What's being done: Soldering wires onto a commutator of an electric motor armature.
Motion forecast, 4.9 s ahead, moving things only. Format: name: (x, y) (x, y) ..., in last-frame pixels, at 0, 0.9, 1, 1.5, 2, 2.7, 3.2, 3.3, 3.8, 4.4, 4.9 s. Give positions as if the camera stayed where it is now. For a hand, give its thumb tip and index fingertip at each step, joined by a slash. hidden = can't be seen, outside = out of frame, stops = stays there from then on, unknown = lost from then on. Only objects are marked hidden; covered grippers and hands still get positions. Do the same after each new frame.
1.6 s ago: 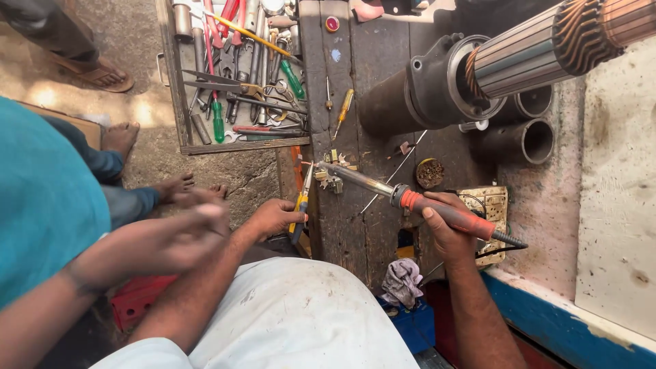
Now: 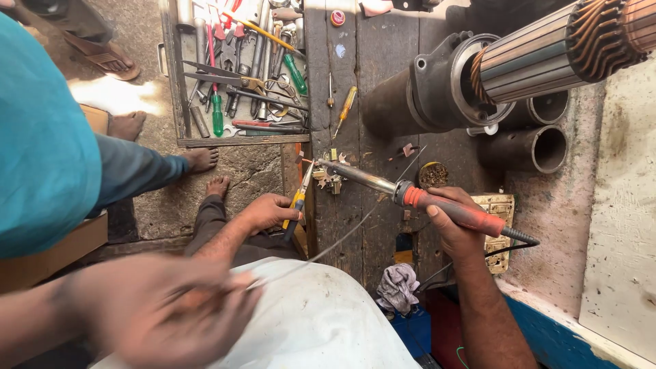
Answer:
soldering iron with red and black handle: (412, 196) (441, 214) (452, 220) (499, 266) (505, 284) (486, 250) (463, 220) (459, 219) (448, 217) (443, 219) (441, 221)
needle-nose pliers with yellow handles: (297, 200) (289, 194) (287, 192) (306, 205) (307, 200) (295, 207) (282, 213) stops
carbon brush with copper lead: (299, 157) (289, 152) (285, 149) (316, 158) (315, 153) (302, 159) (283, 164) stops
left hand: (299, 215)/(296, 218) (292, 211)/(291, 211) (290, 209)/(290, 208) (304, 229)/(304, 216) (307, 226)/(304, 210) (295, 231)/(291, 215) (286, 237)/(284, 221) stops
right hand: (428, 210)/(431, 192) (467, 229)/(464, 211) (478, 237)/(473, 219) (518, 287)/(505, 265) (517, 302)/(506, 282) (496, 263)/(491, 246) (464, 236)/(472, 217) (460, 236)/(468, 216) (448, 237)/(455, 215) (442, 240)/(450, 219) (440, 242)/(447, 220)

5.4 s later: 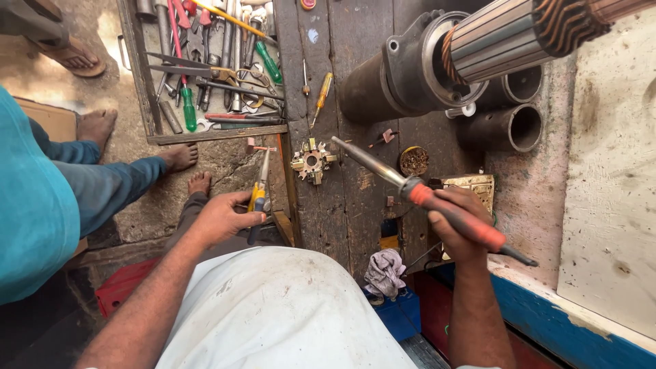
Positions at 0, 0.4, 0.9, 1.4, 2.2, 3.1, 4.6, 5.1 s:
soldering iron with red and black handle: (418, 193) (447, 205) (474, 228) (528, 201) (518, 178) (510, 169) stops
needle-nose pliers with yellow handles: (258, 195) (283, 198) (309, 196) (330, 186) (330, 183) (340, 181) (318, 206) (278, 192)
carbon brush with copper lead: (252, 145) (273, 149) (315, 148) (341, 139) (334, 135) (344, 132) (296, 172) (265, 156)
left hand: (262, 218)/(260, 204) (285, 219)/(283, 194) (309, 222)/(306, 187) (331, 214)/(326, 177) (334, 211)/(326, 176) (343, 211)/(336, 176) (299, 177)/(299, 170) (281, 209)/(280, 203)
right hand: (429, 213)/(438, 194) (464, 226)/(472, 210) (500, 252)/(502, 235) (552, 223)/(539, 215) (538, 196)/(524, 186) (485, 181)/(474, 179) (327, 238)/(318, 219) (278, 219)/(277, 206)

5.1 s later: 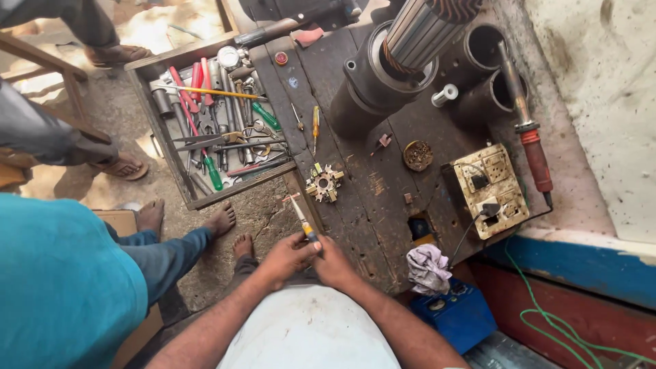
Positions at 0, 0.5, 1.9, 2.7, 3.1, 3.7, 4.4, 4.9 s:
needle-nose pliers with yellow handles: (306, 228) (298, 219) (301, 218) (306, 223) (305, 229) (308, 241) (305, 225) (306, 226)
carbon brush with copper lead: (287, 199) (281, 186) (285, 183) (279, 186) (276, 203) (285, 208) (293, 195) (295, 194)
left hand: (313, 242)/(312, 237) (307, 236)/(310, 227) (310, 232)/(311, 229) (287, 211)/(283, 208) (276, 205)/(275, 194) (288, 215)/(283, 201) (310, 233)/(314, 231) (311, 234)/(312, 229)
right hand: (314, 252)/(309, 241) (343, 250)/(345, 240) (415, 220)/(411, 215) (314, 246)/(307, 215) (306, 254)/(311, 241) (306, 257)/(309, 257) (301, 244)/(307, 241) (316, 262)/(319, 252)

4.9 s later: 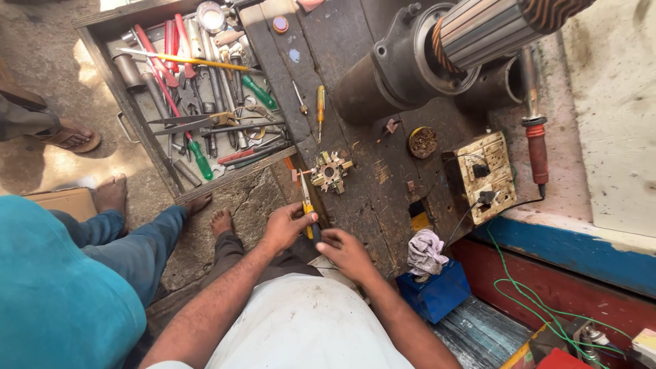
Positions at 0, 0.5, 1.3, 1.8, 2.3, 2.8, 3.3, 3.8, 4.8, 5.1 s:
soldering iron with red and black handle: (535, 130) (535, 130) (526, 121) (542, 137) (535, 207) (452, 184) (416, 170) (405, 166) (401, 160) (398, 158)
needle-nose pliers with yellow handles: (308, 208) (309, 204) (293, 207) stops
carbon brush with copper lead: (296, 174) (298, 172) (277, 177) (281, 173) (284, 170) (287, 173) (286, 174) (282, 175) stops
left hand: (314, 216)/(313, 210) (318, 215)/(315, 208) (303, 218)/(297, 205) stops
right hand: (321, 245)/(322, 234) (538, 169)/(491, 156) (549, 132)/(523, 123) (560, 146)/(541, 137) (556, 213)/(544, 203) (476, 186)/(463, 173) (438, 171)/(429, 156) (425, 166)/(417, 151) (420, 164)/(414, 142) (417, 164)/(410, 143)

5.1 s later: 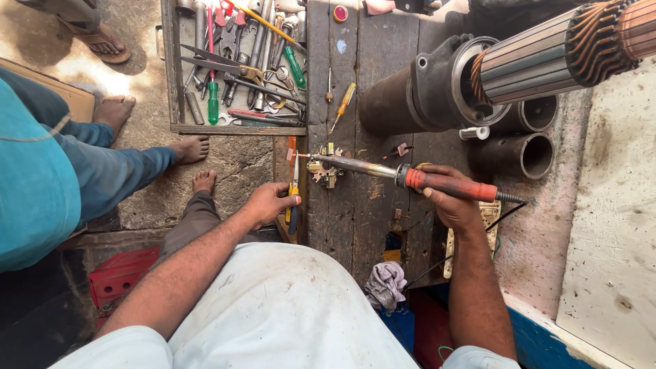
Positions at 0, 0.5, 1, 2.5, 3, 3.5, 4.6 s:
needle-nose pliers with yellow handles: (293, 191) (295, 191) (294, 190) (295, 191) (295, 191) (295, 192) (296, 173)
left hand: (298, 200)/(295, 194) (300, 201)/(296, 195) (300, 200)/(295, 194) (300, 200)/(294, 194) (301, 200)/(295, 194) (300, 201)/(295, 194) (296, 180)/(303, 183)

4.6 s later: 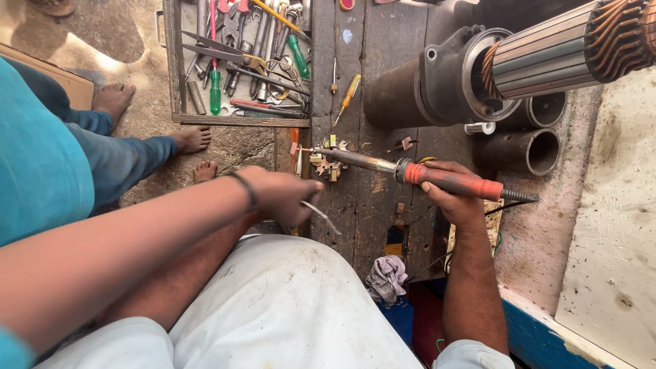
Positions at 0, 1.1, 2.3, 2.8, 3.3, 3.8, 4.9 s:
needle-nose pliers with yellow handles: (298, 166) (295, 171) (294, 177) (290, 193) (285, 209) stops
left hand: (298, 173)/(305, 176) (328, 174)/(332, 178) (334, 177)/(338, 189) (277, 164)/(278, 151) (288, 166)/(276, 158) (285, 161)/(272, 153) (285, 159)/(278, 148)
right hand: (423, 186)/(427, 166) (424, 192)/(429, 172) (425, 192)/(429, 171) (430, 187)/(433, 169) (435, 179)/(433, 169) (439, 176)/(437, 164) (436, 181)/(435, 167)

